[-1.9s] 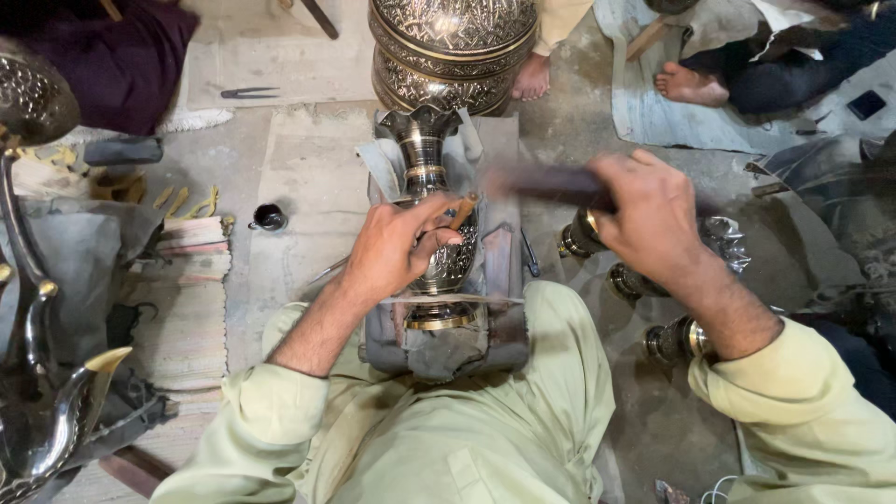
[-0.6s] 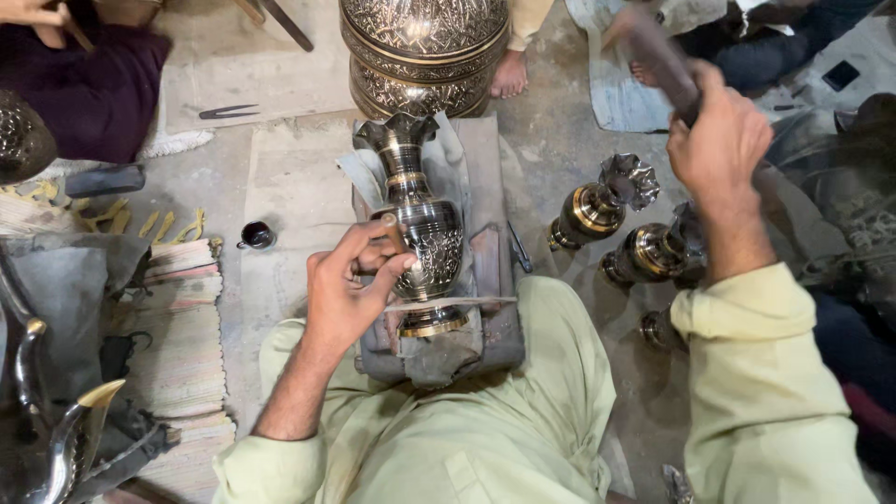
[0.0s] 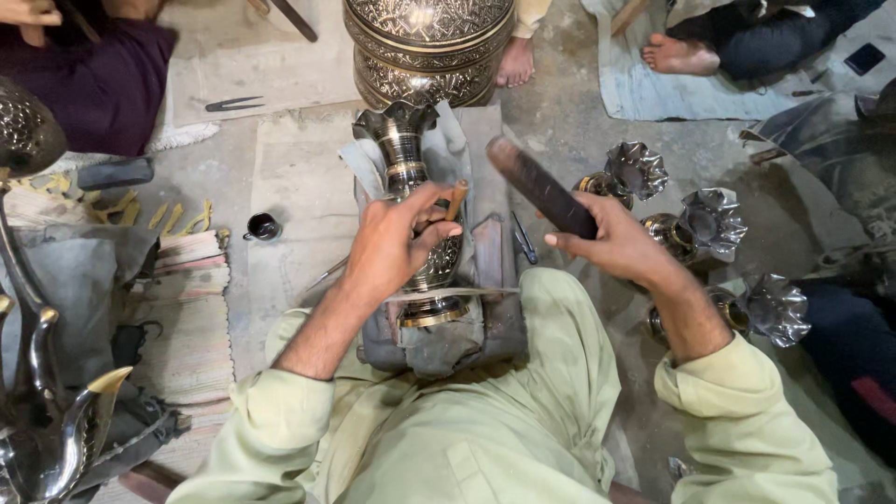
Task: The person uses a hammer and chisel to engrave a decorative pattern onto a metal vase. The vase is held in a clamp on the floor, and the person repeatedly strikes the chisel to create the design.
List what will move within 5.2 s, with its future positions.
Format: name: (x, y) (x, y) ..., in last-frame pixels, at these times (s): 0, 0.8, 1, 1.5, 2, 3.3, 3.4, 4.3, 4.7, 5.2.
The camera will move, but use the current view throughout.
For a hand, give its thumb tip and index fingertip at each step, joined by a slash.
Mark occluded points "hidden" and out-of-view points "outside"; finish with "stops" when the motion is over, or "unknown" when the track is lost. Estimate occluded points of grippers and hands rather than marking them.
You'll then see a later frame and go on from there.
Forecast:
dark wooden mallet stick: (567, 213) (570, 160) (569, 166) (569, 172) (574, 161) (572, 180) (569, 175) (585, 164) (580, 174) (592, 189)
left hand: (458, 228)/(453, 190) (446, 229)/(434, 199) (440, 228)/(433, 195) (445, 229)/(436, 196) (449, 230)/(438, 198) (446, 239)/(445, 210) (448, 238)/(440, 215) (449, 237)/(443, 208) (445, 239)/(445, 209) (443, 235)/(447, 202)
right hand: (543, 242)/(550, 223) (573, 176)/(568, 138) (574, 187)/(564, 148) (575, 192)/(561, 160) (552, 177)/(571, 149) (577, 196)/(565, 162) (576, 198)/(565, 165) (562, 181)/(590, 161) (567, 190)/(583, 165) (590, 207)/(577, 170)

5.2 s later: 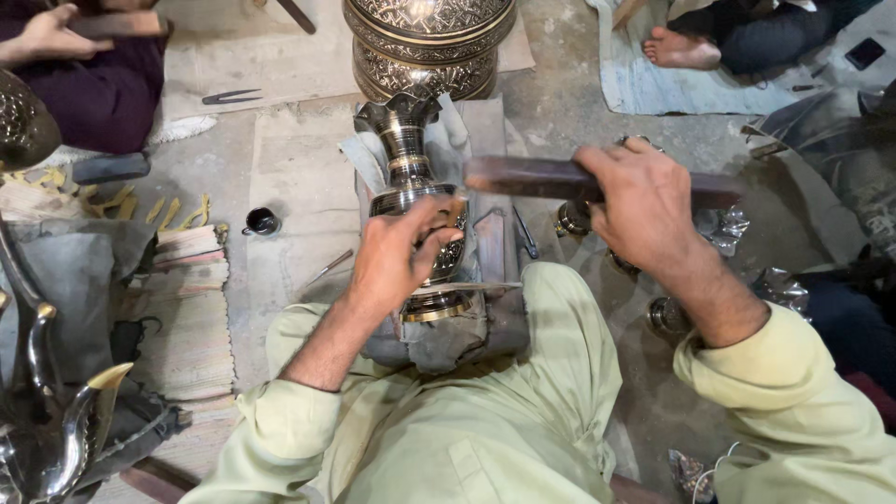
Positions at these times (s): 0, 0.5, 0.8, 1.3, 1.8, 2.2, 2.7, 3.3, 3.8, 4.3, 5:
dark wooden mallet stick: (599, 183) (554, 287) (571, 284) (574, 281) (591, 283) (596, 287) (575, 291) (595, 279) (566, 275) (586, 258) (572, 263)
small chisel with orange-brown handle: (454, 217) (483, 228) (487, 234) (488, 238) (485, 243) (485, 243) (485, 242) (483, 236) (492, 223) stops
left hand: (449, 232)/(453, 199) (479, 246)/(496, 214) (479, 252)/(496, 224) (477, 255)/(497, 227) (473, 259)/(500, 226) (472, 262)/(497, 232) (473, 260)/(490, 233) (469, 253)/(493, 224) (486, 245)/(497, 213) stops
right hand: (597, 202)/(584, 164) (538, 305)/(534, 278) (544, 300)/(563, 277) (556, 293)/(578, 268) (562, 292)/(585, 268) (565, 293)/(591, 264) (567, 306)/(585, 273) (575, 282)/(597, 250) (544, 290)/(558, 271) (560, 263)/(582, 237) (559, 275)/(573, 248)

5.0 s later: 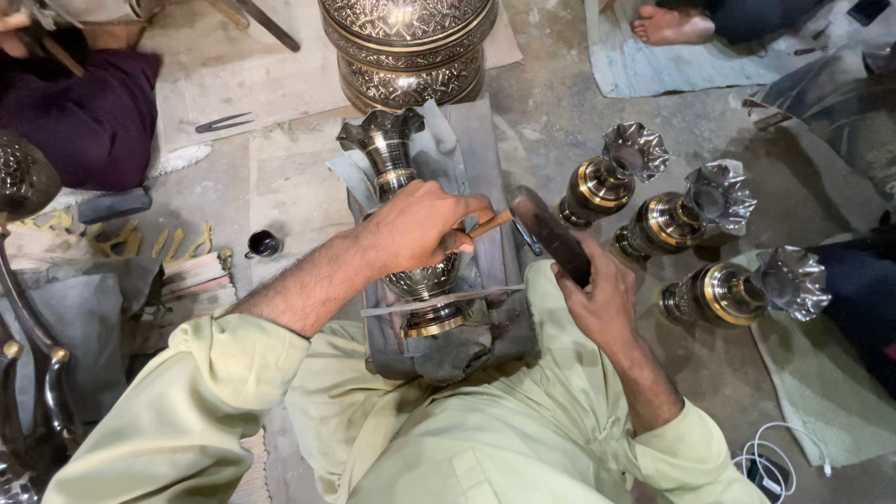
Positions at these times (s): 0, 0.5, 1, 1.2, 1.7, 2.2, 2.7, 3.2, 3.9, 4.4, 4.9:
dark wooden mallet stick: (570, 256) (584, 247) (570, 254) (606, 237) (563, 266) (545, 247) (534, 171) (538, 155) (555, 151) (555, 150) (567, 154)
small chisel with orange-brown handle: (482, 228) (480, 229) (479, 230) (477, 230) (432, 204) (410, 239) (414, 240) (412, 241) (422, 233) (425, 233) (407, 243)
left hand: (472, 251)/(484, 219) (470, 250)/(488, 218) (470, 251)/(484, 220) (465, 251)/(481, 217) (437, 231)/(435, 185) (433, 244)/(414, 221) (434, 242)/(410, 226) (433, 245)/(409, 225) (435, 249)/(411, 221) (436, 246)/(414, 219) (431, 246)/(405, 222)
right hand: (557, 270)/(570, 241) (557, 261)/(572, 232) (560, 267)/(572, 235) (573, 251)/(593, 222) (545, 294)/(549, 271) (529, 273)/(549, 257) (539, 172)/(524, 150) (543, 161)/(529, 140) (550, 158)/(539, 142) (555, 162)/(537, 141) (568, 169)/(543, 145)

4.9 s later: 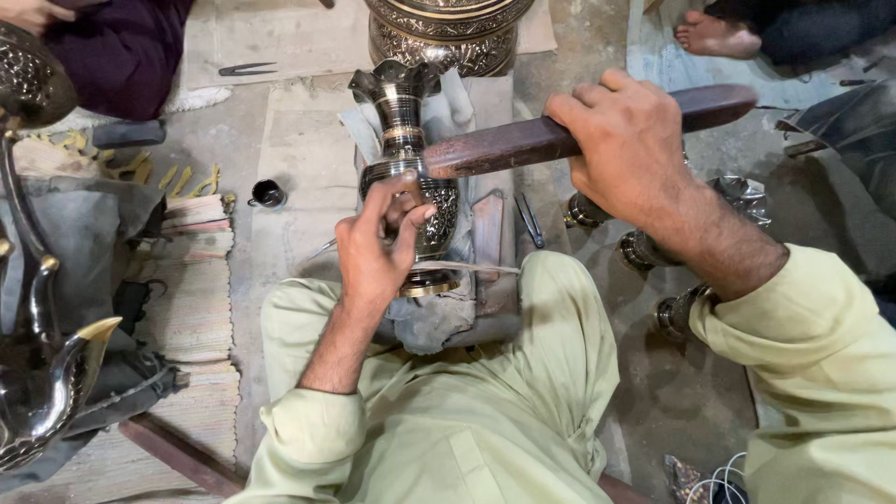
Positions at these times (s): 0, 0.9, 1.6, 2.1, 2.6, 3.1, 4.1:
dark wooden mallet stick: (585, 132) (552, 121) (543, 118) (549, 120) (585, 126) (560, 138) (577, 177)
small chisel with orange-brown handle: (405, 196) (419, 196) (412, 194) (420, 196) (425, 197) (408, 177) (457, 189)
left hand: (428, 205)/(407, 173) (433, 205)/(413, 180) (426, 207)/(408, 181) (433, 208)/(412, 180) (427, 214)/(415, 186) (420, 198)/(408, 157) (448, 208)/(455, 175)
right hand: (583, 149)/(562, 117) (563, 140)/(544, 104) (565, 126)/(549, 96) (559, 134)/(546, 103) (572, 138)/(547, 112) (565, 157)/(568, 129) (555, 206)/(568, 184)

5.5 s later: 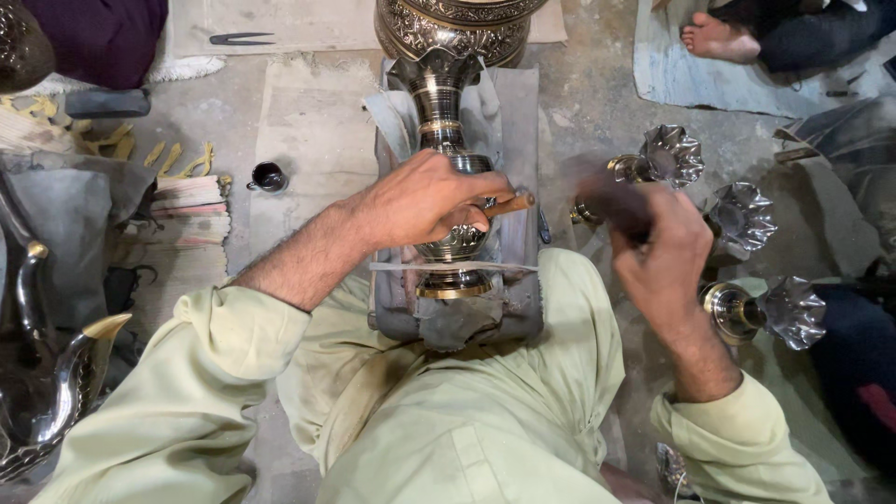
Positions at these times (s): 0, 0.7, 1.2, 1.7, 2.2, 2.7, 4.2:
dark wooden mallet stick: (623, 210) (629, 230) (632, 252) (598, 248) (550, 289) (566, 287) (593, 123)
small chisel with orange-brown handle: (501, 209) (502, 217) (500, 219) (499, 208) (502, 217) (459, 164) (436, 204)
left hand: (473, 217)/(502, 193) (486, 234)/(513, 198) (483, 235)/(514, 203) (482, 221)/(509, 196) (479, 236)/(506, 203) (460, 198)/(458, 153) (464, 204)/(438, 173)
right hand: (619, 221)/(628, 191) (610, 232)/(633, 209) (612, 247)/(632, 231) (591, 269)/(607, 246) (531, 315)/(543, 284) (544, 301)/(545, 273) (592, 142)/(580, 102)

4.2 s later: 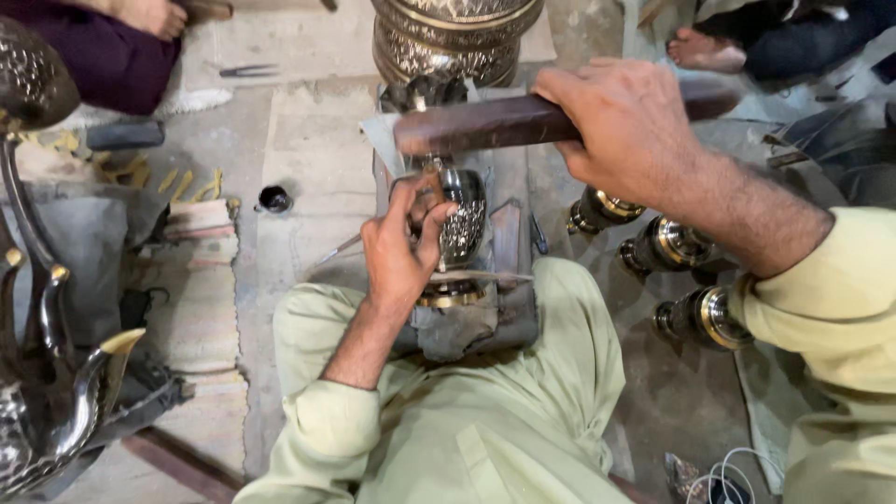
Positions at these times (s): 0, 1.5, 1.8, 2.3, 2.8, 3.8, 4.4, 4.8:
dark wooden mallet stick: (563, 118) (586, 118) (578, 88) (600, 127) (565, 176) (597, 152) (604, 167) (605, 172)
small chisel with orange-brown handle: (423, 200) (447, 191) (444, 193) (451, 193) (436, 174) (482, 181) (491, 182) (490, 181)
left hand: (450, 201)/(424, 171) (451, 204)/(439, 169) (445, 210)/(441, 166) (443, 217)/(442, 179) (447, 194)/(435, 160) (477, 201)/(477, 168) (488, 203)/(485, 171) (486, 203)/(484, 170)
right hand: (564, 136)/(549, 99) (581, 129)/(568, 107) (557, 122)/(577, 93) (599, 141)/(583, 115) (561, 214)/(571, 196) (591, 177)/(597, 150) (603, 180)/(602, 156) (607, 185)/(606, 163)

